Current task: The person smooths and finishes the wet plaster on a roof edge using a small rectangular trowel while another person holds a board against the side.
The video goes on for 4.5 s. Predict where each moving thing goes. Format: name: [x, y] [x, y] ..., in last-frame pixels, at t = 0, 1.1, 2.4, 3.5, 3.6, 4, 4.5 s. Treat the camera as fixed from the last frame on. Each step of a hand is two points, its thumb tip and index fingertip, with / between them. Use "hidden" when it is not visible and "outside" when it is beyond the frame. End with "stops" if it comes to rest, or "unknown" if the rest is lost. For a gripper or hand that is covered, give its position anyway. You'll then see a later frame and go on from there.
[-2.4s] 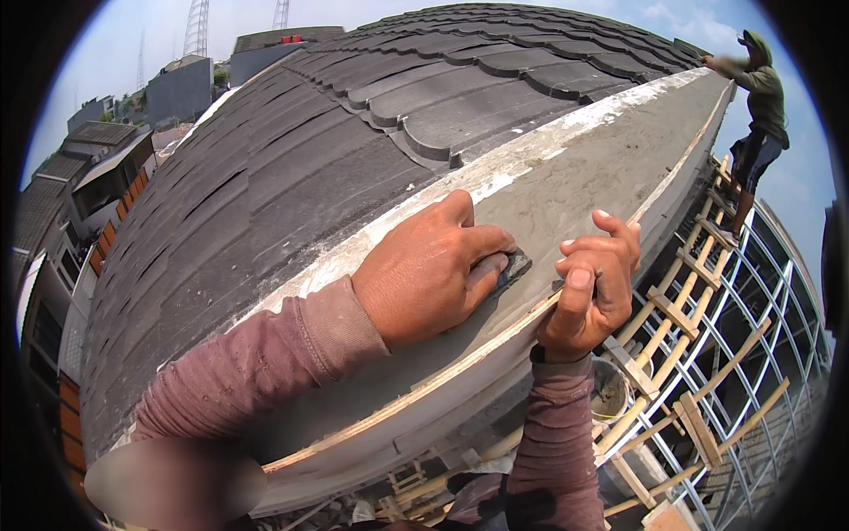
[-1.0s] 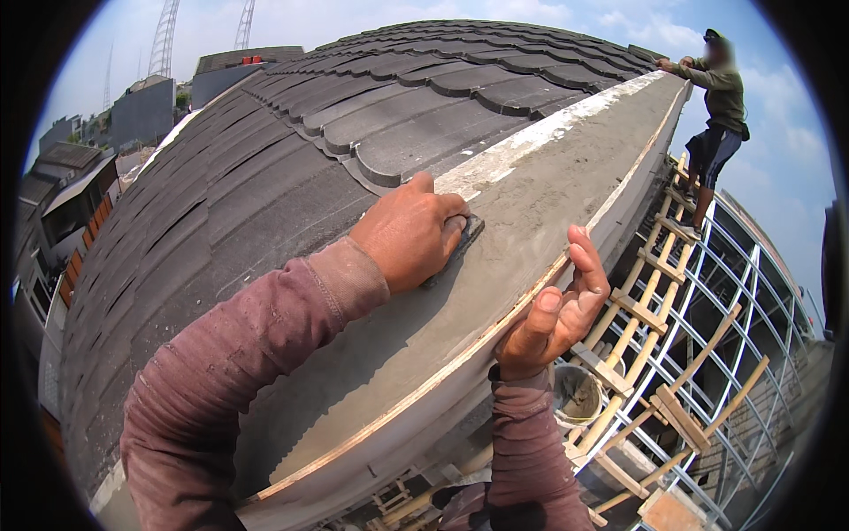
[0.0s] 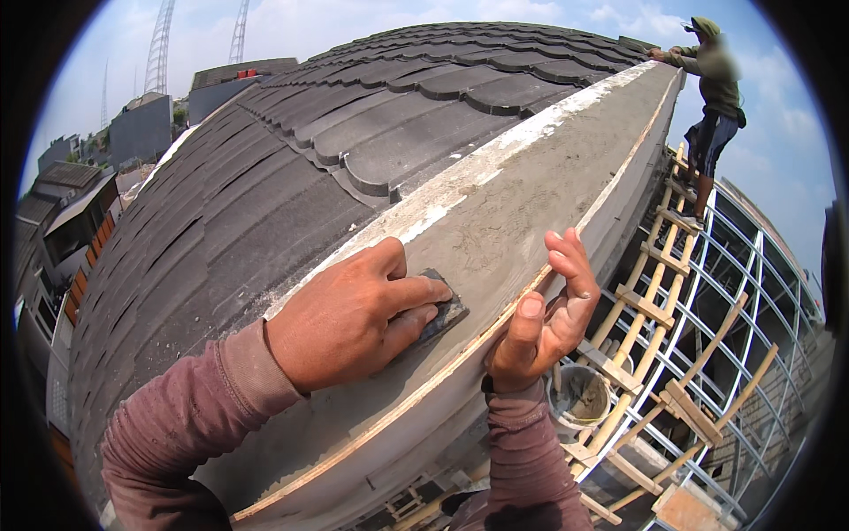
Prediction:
small dark rectangular trowel: [439, 311] [462, 267] [450, 296] [326, 323] [378, 312] [407, 341] [365, 349]
left hand: [419, 320]/[439, 296] [453, 261]/[464, 240] [429, 293]/[451, 268] [326, 332]/[341, 306] [362, 318]/[374, 291] [376, 354]/[395, 330] [342, 360]/[357, 333]
right hand: [526, 295]/[554, 252] [511, 294]/[537, 253] [518, 292]/[533, 255] [537, 289]/[542, 253] [538, 288]/[541, 251] [534, 283]/[534, 250] [546, 286]/[541, 250]

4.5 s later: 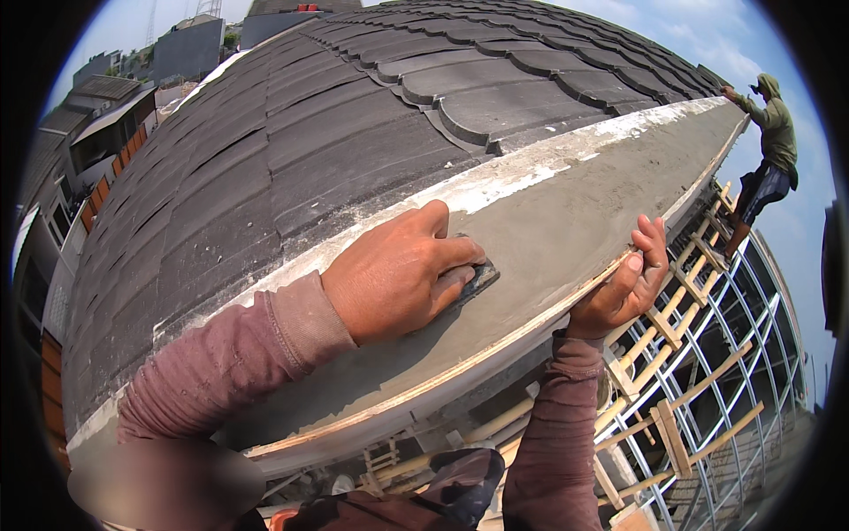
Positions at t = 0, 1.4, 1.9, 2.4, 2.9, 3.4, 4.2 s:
small dark rectangular trowel: [474, 276] [139, 423] [150, 427] [153, 415] [148, 418] [142, 421] outside
left hand: [447, 282]/[469, 259] [119, 434]/[114, 404] [129, 435]/[122, 396] [133, 416]/[134, 383] [146, 379]/[155, 358] [120, 439]/[121, 415] outside

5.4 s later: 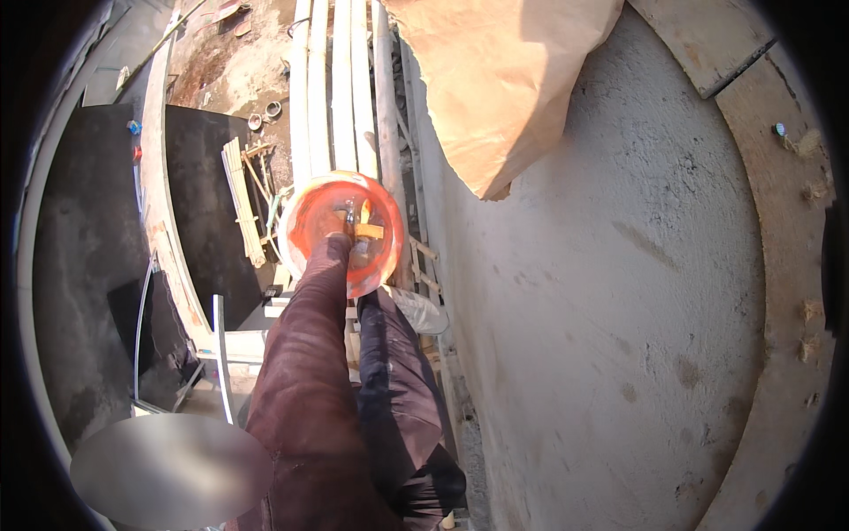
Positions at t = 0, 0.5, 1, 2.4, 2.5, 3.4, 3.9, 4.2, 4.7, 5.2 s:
small dark rectangular trowel: [349, 219] [496, 358] hidden hidden hidden hidden hidden hidden hidden hidden
left hand: [346, 222]/[331, 214] [375, 145]/[355, 138] unknown

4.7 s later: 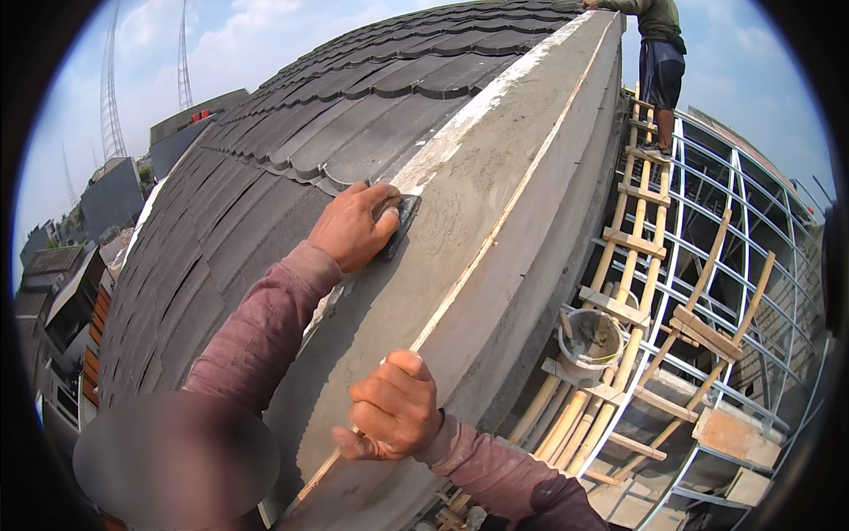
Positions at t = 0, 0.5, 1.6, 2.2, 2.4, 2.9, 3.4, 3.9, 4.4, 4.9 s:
small dark rectangular trowel: [401, 222] [434, 207] [394, 239] [481, 223] [444, 247] [418, 222] [474, 216] [484, 255] [435, 287] [412, 238]
left hand: [399, 221]/[402, 201] [420, 205]/[423, 184] [387, 234]/[392, 212] [464, 221]/[469, 199] [435, 246]/[443, 221] [412, 221]/[414, 202] [454, 215]/[459, 193] [455, 247]/[465, 222] [419, 283]/[429, 254] [401, 241]/[407, 218]

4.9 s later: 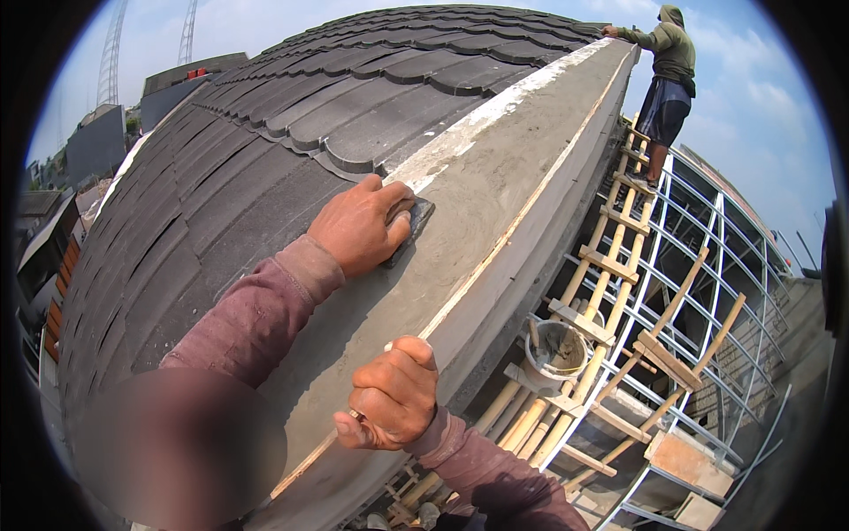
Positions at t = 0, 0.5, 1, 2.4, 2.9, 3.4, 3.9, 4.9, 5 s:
small dark rectangular trowel: [413, 226] [442, 217] [463, 264] [437, 279] [377, 299] [356, 287] [328, 277] [341, 300] [361, 289]
left hand: [402, 227]/[409, 205] [430, 218]/[438, 197] [440, 262]/[455, 235] [416, 272]/[429, 244] [366, 298]/[382, 267] [352, 282]/[364, 257] [321, 280]/[332, 253] [327, 309]/[343, 279] [340, 297]/[355, 266]

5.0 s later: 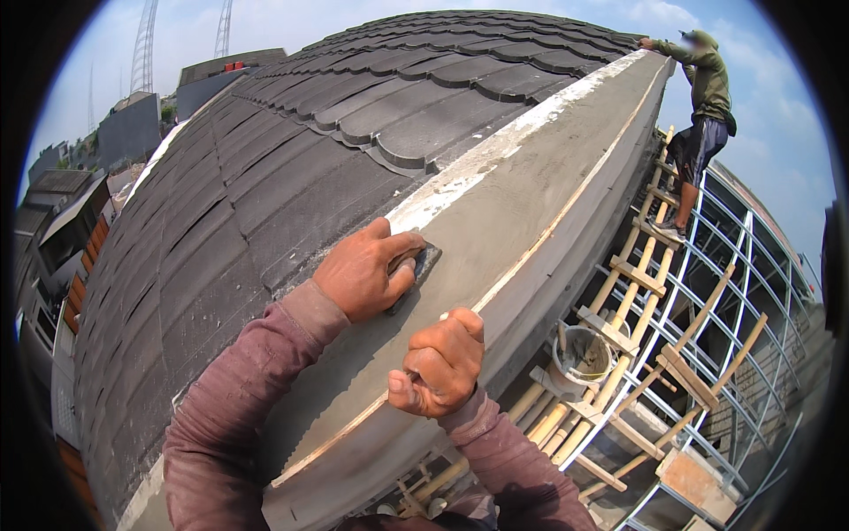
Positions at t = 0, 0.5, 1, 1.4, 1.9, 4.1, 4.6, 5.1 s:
small dark rectangular trowel: [418, 269] [474, 242] [508, 232] [243, 345] [174, 475] outside outside hidden
left hand: [397, 275]/[413, 249] [457, 241]/[464, 222] [493, 221]/[502, 205] [229, 351]/[229, 314] [156, 480]/[143, 464] outside outside outside

